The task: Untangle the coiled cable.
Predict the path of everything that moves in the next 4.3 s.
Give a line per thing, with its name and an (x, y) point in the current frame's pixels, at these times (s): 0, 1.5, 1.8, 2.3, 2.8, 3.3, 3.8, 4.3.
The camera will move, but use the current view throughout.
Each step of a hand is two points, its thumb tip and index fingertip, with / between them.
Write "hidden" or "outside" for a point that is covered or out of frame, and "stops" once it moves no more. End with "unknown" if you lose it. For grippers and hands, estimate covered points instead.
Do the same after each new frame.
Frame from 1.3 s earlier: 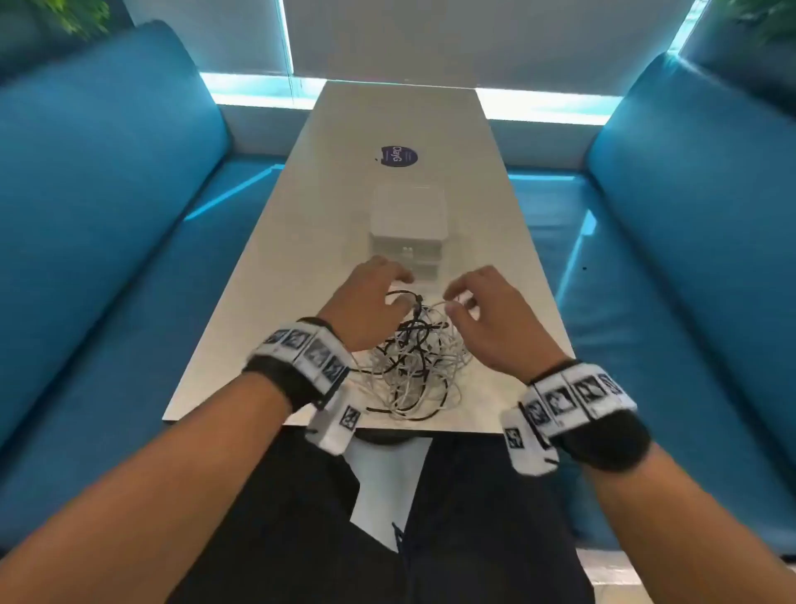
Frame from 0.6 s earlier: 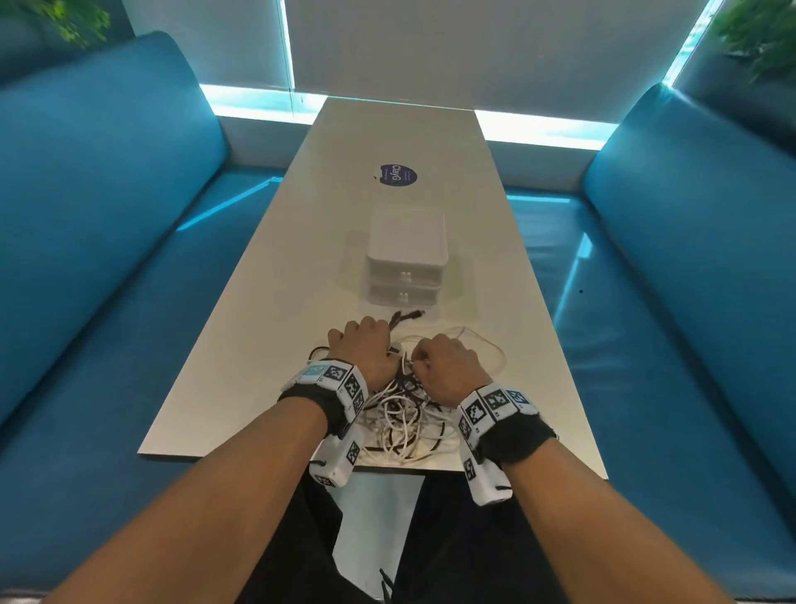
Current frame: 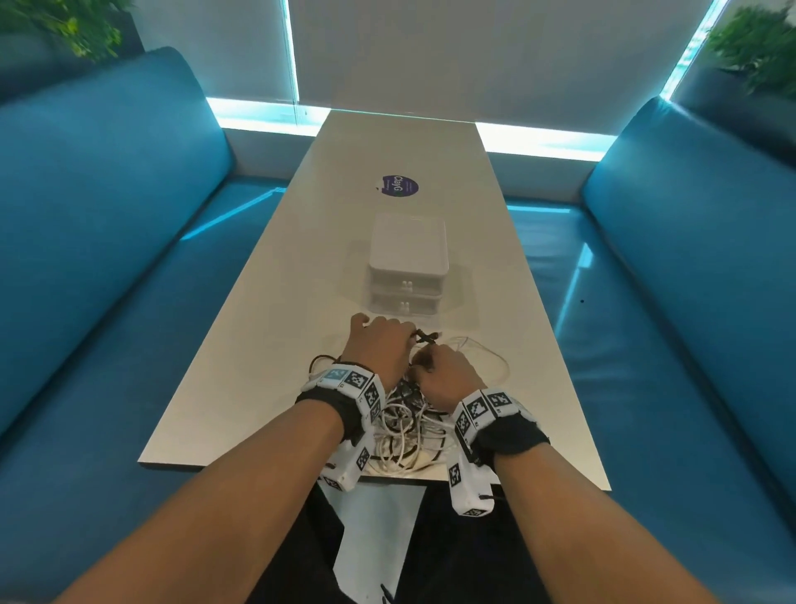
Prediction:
tangle of white and black cables: (405, 423) (415, 407) (416, 411) (418, 417) (415, 415) (392, 410) (409, 407) (415, 412)
thin black cable: (425, 339) (431, 326) (435, 332) (435, 336) (423, 334) (405, 340) (445, 338) (431, 325)
left hand: (410, 332)/(409, 343) (409, 332)/(426, 323) (419, 347)/(415, 351) (413, 357)/(407, 367) (396, 348)/(405, 338) (386, 338)/(375, 340) (413, 347)/(407, 355) (413, 335)/(409, 338)
right hand: (415, 370)/(414, 372) (435, 298)/(422, 305) (440, 306)/(430, 313) (433, 317)/(430, 327) (425, 326)/(412, 335) (413, 341)/(420, 347) (471, 334)/(479, 339) (427, 327)/(423, 331)

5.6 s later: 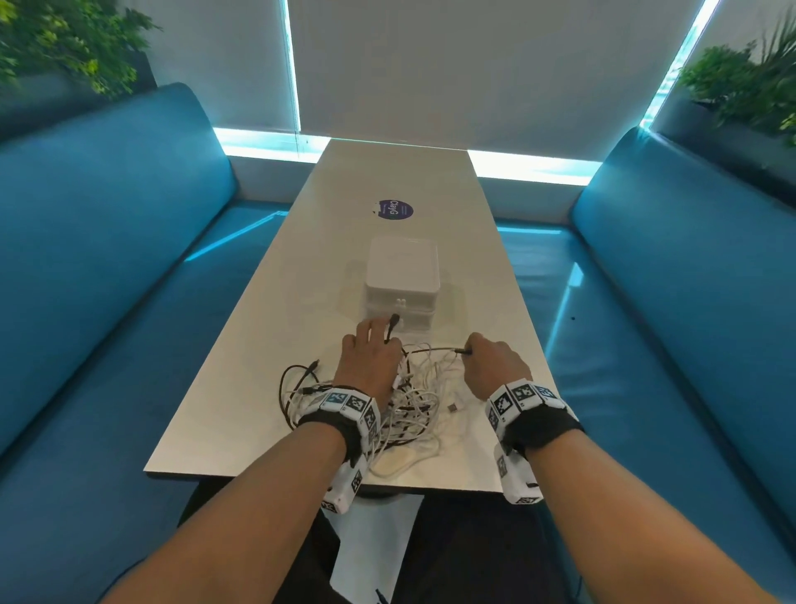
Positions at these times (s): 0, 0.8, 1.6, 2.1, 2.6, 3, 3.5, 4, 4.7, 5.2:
thin black cable: (440, 350) (438, 350) (474, 313) (483, 308) (506, 322) (490, 328) (502, 341) (509, 347) stops
left hand: (381, 381)/(391, 354) (387, 378)/(391, 364) (387, 378)/(398, 362) (388, 384)/(391, 374) (387, 370)/(396, 355) (394, 360)/(388, 354) (387, 373)/(398, 353) (399, 365)/(398, 355) (396, 361)/(392, 354) (401, 367)/(396, 340)
right hand: (470, 353)/(471, 353) (442, 347)/(443, 348) (411, 365)/(411, 369) (431, 356)/(435, 364) (443, 338)/(448, 337) (424, 349)/(430, 353) (414, 357)/(413, 342) (432, 351)/(440, 355) (428, 352)/(433, 358) (421, 351)/(440, 357)

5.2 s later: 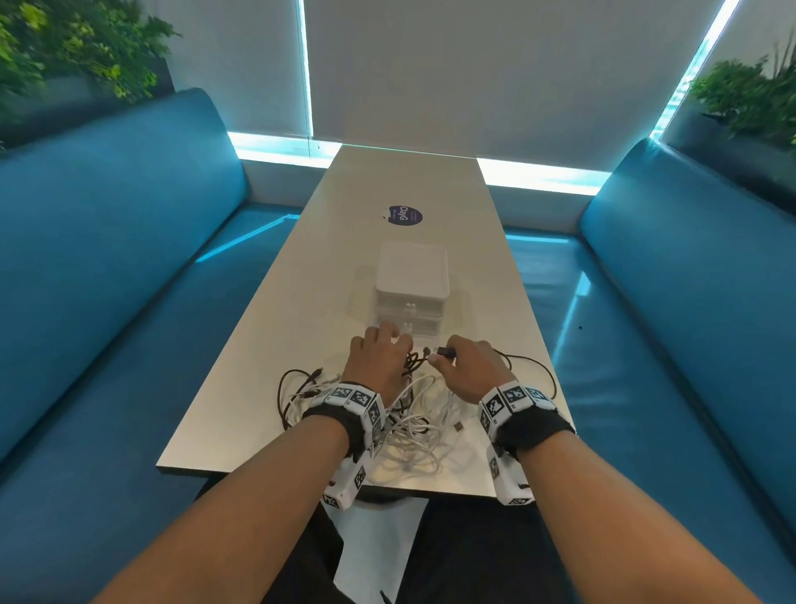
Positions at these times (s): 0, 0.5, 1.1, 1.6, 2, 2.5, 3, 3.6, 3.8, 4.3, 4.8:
thin black cable: (516, 357) (517, 358) (518, 357) (519, 356) (518, 355) (518, 356) (520, 357) (526, 359) (528, 359) (543, 372) (537, 376)
left hand: (410, 371)/(405, 344) (386, 366)/(398, 323) (413, 369)/(418, 343) (410, 354)/(426, 359) (415, 352)/(419, 353) (408, 348)/(412, 345) (409, 344)/(416, 343) (408, 357)/(412, 336) (412, 352)/(404, 348) (405, 356)/(399, 353) (404, 358)/(414, 357)
right hand: (430, 355)/(449, 362) (440, 357)/(454, 365) (444, 348)/(457, 358) (444, 344)/(456, 352) (439, 351)/(450, 359) (437, 351)/(450, 363) (442, 349)/(454, 361) (454, 355)/(466, 367) (453, 354)/(466, 363) (470, 350)/(481, 357) (456, 369)/(455, 359)

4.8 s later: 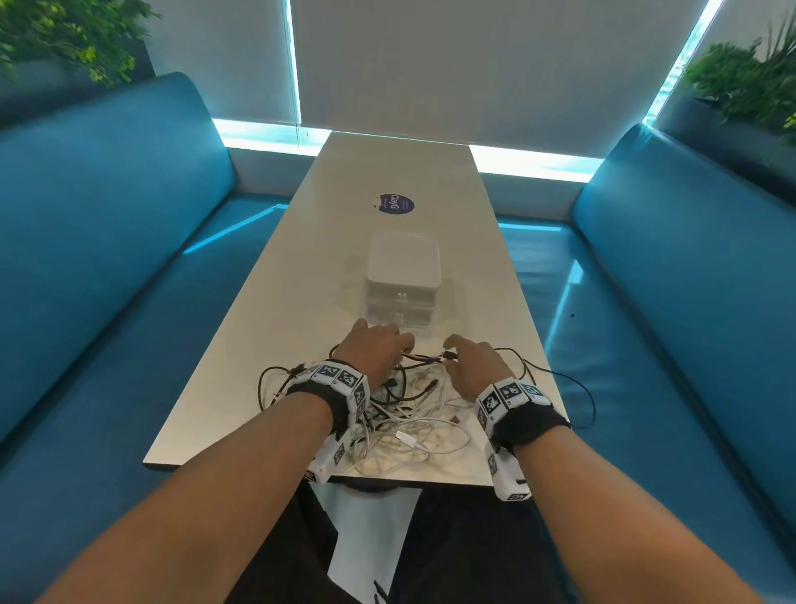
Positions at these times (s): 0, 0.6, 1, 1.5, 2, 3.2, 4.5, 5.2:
tangle of white and black cables: (396, 411) (390, 410) (391, 409) (390, 414) (391, 410) (384, 395) (391, 407) (377, 397)
thin black cable: (530, 365) (545, 369) (546, 370) (533, 366) (541, 366) (550, 372) stops
left hand: (395, 349)/(405, 348) (400, 354)/(396, 348) (380, 349)/(403, 351) (383, 349)/(394, 351) (388, 345)/(387, 350) (353, 325)/(362, 321) (384, 360)/(389, 346) (367, 338)/(357, 335)
right hand: (448, 359)/(448, 349) (475, 350)/(478, 349) (474, 352)/(477, 351) (443, 360)/(437, 358) (456, 344)/(467, 347) (472, 356)/(477, 355) (439, 350)/(447, 353) (436, 354)/(435, 352)

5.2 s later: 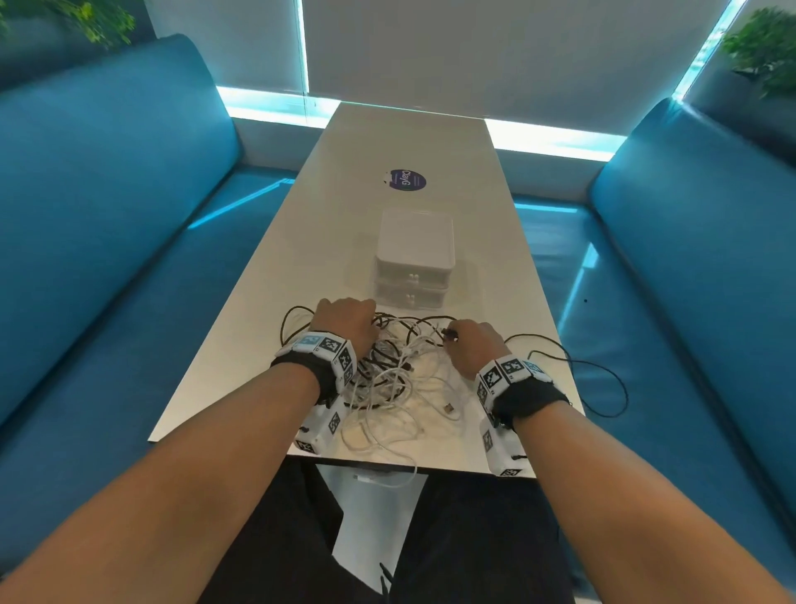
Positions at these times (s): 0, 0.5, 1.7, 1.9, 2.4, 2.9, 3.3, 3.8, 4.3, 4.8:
tangle of white and black cables: (386, 380) (387, 377) (371, 368) (370, 369) (351, 358) (334, 347) (334, 347) (328, 339) (325, 348) (325, 347)
thin black cable: (562, 357) (562, 355) (558, 354) (553, 352) (579, 367) (573, 371) (555, 363) (567, 375) (560, 383) (570, 380)
left hand: (377, 320)/(366, 316) (368, 323)/(370, 317) (349, 323)/(342, 293) (388, 312)/(386, 281) (407, 366)/(408, 342) (411, 367)/(440, 350) (423, 364)/(425, 347) (433, 398)/(429, 391) (415, 380)/(404, 387) (413, 319)/(408, 327)
right hand: (448, 338)/(446, 335) (449, 328)/(449, 333) (499, 352)/(502, 347) (494, 354)/(495, 351) (523, 362)/(521, 361) (479, 351)/(466, 341) (520, 355)/(528, 332) (473, 352)/(475, 353) (464, 361)/(467, 361) (457, 353)/(454, 366)

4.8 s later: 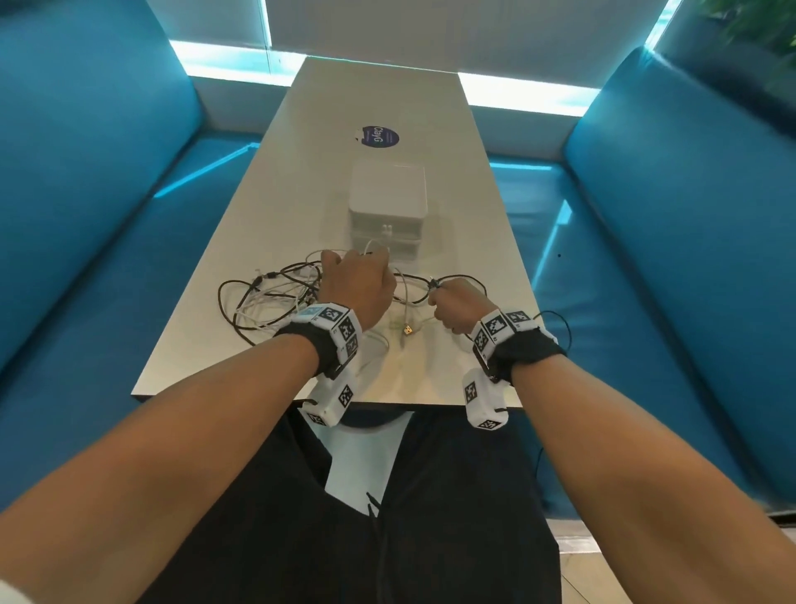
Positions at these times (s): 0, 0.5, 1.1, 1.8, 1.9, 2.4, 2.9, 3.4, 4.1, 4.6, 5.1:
tangle of white and black cables: (301, 296) (308, 298) (305, 297) (304, 296) (303, 297) (299, 298) (298, 299) (297, 297) (294, 297) stops
thin black cable: (537, 316) (541, 314) (541, 313) (539, 313) (535, 313) (536, 313) (531, 317) (533, 314) (527, 316) (539, 310) (518, 320)
left hand: (387, 265)/(382, 274) (413, 327)/(419, 316) (389, 333)/(393, 332) (400, 332)/(399, 332) (390, 329)/(390, 326) (388, 324)/(382, 327) (391, 318)/(388, 320) (396, 307)/(386, 311) (399, 304)/(393, 311) (371, 298)/(372, 306) (386, 306)/(382, 314)
right hand: (431, 298)/(429, 311) (427, 305)/(429, 309) (436, 283)/(427, 280) (400, 298)/(406, 312) (412, 310)/(425, 320) (420, 278)/(428, 285) (409, 301)/(406, 315) (407, 310)/(416, 319) (410, 295)/(407, 306) (467, 297)/(468, 303) (405, 301)/(406, 315)

